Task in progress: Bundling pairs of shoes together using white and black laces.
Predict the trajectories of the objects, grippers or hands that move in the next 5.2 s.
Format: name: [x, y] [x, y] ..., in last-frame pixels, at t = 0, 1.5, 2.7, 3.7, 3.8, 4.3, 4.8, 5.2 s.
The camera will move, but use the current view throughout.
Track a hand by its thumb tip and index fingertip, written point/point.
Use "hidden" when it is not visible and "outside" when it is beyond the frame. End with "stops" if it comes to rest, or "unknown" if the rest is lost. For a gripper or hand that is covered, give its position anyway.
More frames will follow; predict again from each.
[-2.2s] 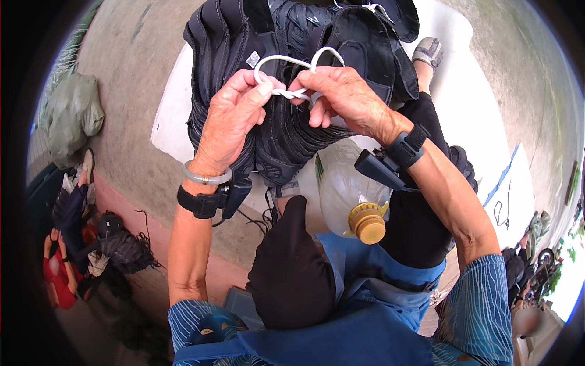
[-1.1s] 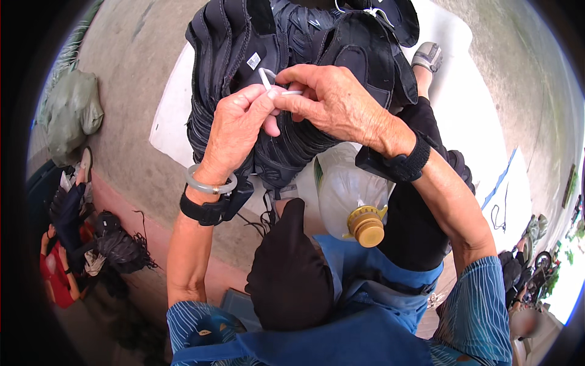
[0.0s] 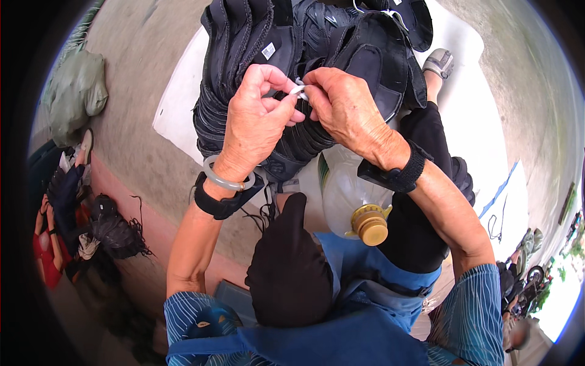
white lace: [298, 90] [297, 106] [278, 111] [298, 109] [294, 101] hidden hidden hidden
bundle of dark grey shoe uppers: [267, 82] [267, 82] [267, 82] [246, 85] [213, 78] [281, 169] [281, 177] [280, 176]
left hand: [296, 96]/[286, 82] [273, 134]/[269, 138] [240, 144]/[250, 142] [179, 182]/[171, 151] [148, 218]/[128, 179] outside outside outside
right hand: [312, 90]/[310, 86] [322, 90]/[321, 89] [340, 76]/[339, 64] [230, 82]/[245, 67] [211, 115]/[216, 72] [460, 228]/[424, 206] [406, 194]/[375, 184] [407, 201]/[395, 188]

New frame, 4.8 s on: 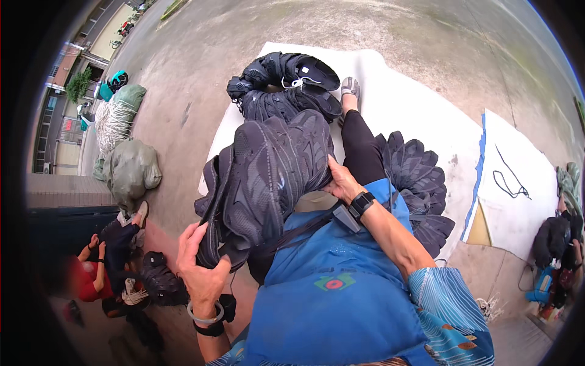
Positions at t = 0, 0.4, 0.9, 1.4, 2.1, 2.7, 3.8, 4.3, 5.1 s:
bundle of dark grey shoe uppers: [267, 178] [268, 182] [275, 196] [287, 184] [263, 180] [288, 152] [288, 176] [288, 174] [291, 185]
left hand: [221, 258]/[205, 224] [218, 235]/[198, 214] [209, 258]/[197, 219] [258, 255]/[229, 223] [249, 246]/[226, 220] [316, 193]/[293, 163] [242, 211]/[241, 183] [257, 126]/[271, 129] [271, 150]/[267, 134]
right hand: [326, 152]/[312, 159] [331, 157]/[332, 161] [303, 207]/[314, 158] [309, 167]/[310, 143] [274, 138]/[283, 131] [305, 144]/[306, 128] [311, 205]/[278, 183] [314, 228]/[289, 180] [322, 150]/[325, 143]

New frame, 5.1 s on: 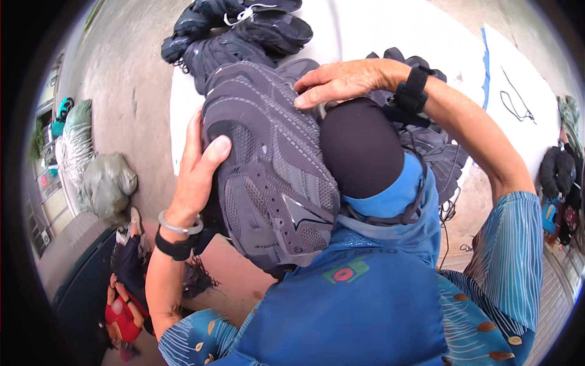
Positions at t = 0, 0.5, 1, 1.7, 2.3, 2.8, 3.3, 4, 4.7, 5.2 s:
bundle of dark grey shoe uppers: [270, 160] [260, 169] [267, 169] [267, 155] [274, 169] [277, 177] [272, 168] stops
bunch of black laces: [384, 218] [384, 218] [384, 218] [384, 218] [384, 218] [384, 218] [384, 218] [400, 231] [444, 217] [379, 232]
left hand: [221, 140]/[212, 108] [213, 153]/[188, 118] [267, 235]/[260, 212] [297, 230]/[298, 195] [267, 222]/[226, 180] [263, 220]/[222, 186] [275, 280]/[271, 271] [377, 244]/[387, 215] [328, 288]/[316, 278] [284, 290]/[277, 294]
right hand: [300, 105]/[300, 86] [299, 262]/[229, 201] [322, 216]/[288, 162] [331, 193]/[314, 175] [319, 204]/[286, 170] [310, 205]/[266, 197] [474, 154]/[472, 152] [418, 229]/[424, 217] [518, 159]/[509, 156] [476, 144]/[475, 144]

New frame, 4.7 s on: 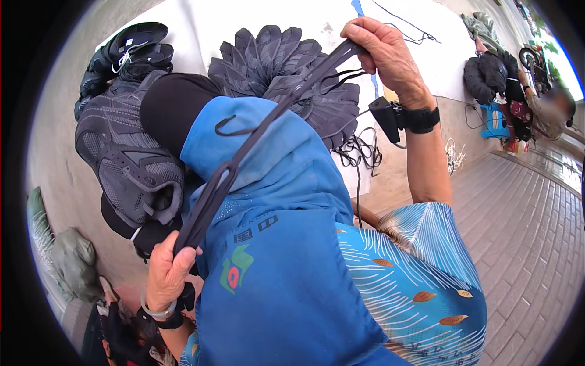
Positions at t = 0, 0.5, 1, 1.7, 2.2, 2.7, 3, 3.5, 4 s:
bunch of black laces: [265, 124] [239, 185] [235, 192] [196, 199] [173, 262] [137, 264] [114, 238] [149, 226] [154, 243]
left hand: [191, 252]/[195, 253] [193, 283]/[192, 290] [215, 235]/[204, 212] [179, 239]/[187, 234] [186, 247]/[184, 240] [150, 259]/[153, 252] [117, 258]/[128, 251] [116, 256]/[130, 249] [119, 289]/[126, 281]
right hand: [348, 29]/[340, 36] [322, 57]/[327, 61] [279, 140]/[279, 125] outside [201, 246]/[194, 233] [168, 227]/[161, 220] [146, 159]/[135, 165] [250, 124]/[262, 113] [291, 101]/[309, 104]

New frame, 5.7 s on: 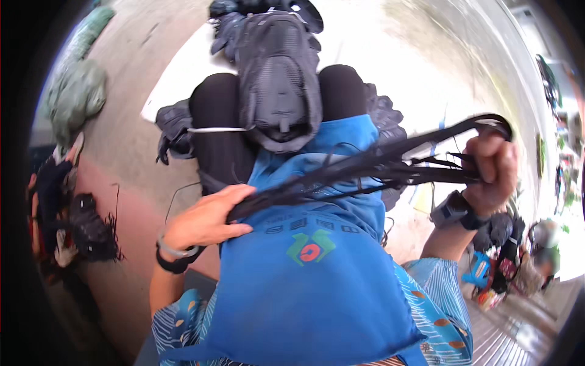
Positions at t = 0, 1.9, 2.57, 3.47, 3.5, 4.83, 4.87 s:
bunch of black laces: [343, 174] [354, 172] [295, 180] stops
single black lace: [430, 139] [471, 212] [314, 25] [276, 68] stops
left hand: [247, 228]/[252, 193] [361, 219]/[390, 197] [192, 71]/[203, 69] [260, 110]/[241, 103] [260, 112]/[242, 106] [185, 155]/[193, 147] [187, 154]/[196, 147]
right hand: [505, 145]/[478, 143] [539, 127]/[538, 131] [457, 23]/[443, 16] [272, 125]/[262, 89] [271, 128]/[258, 92] [376, 105]/[368, 111] [376, 109]/[370, 117]

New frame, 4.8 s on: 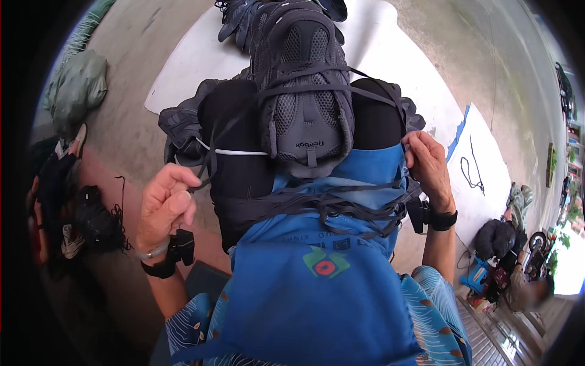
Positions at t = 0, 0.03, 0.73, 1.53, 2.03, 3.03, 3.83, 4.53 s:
single black lace: [306, 89] [308, 88] [325, 87] [327, 104] [332, 115] [327, 133] stops
left hand: [197, 192]/[205, 177] [200, 193]/[209, 181] [294, 83]/[284, 71] [299, 89]/[285, 85] [246, 121]/[239, 113] [274, 102]/[273, 94] [245, 95]/[257, 85] [233, 123]/[232, 98]
right hand: [412, 134]/[401, 136] [411, 138]/[402, 143] [401, 172]/[393, 165] [359, 106]/[373, 91] [402, 139]/[403, 135] [338, 140]/[351, 103] [358, 138]/[363, 105] [369, 102]/[375, 86]

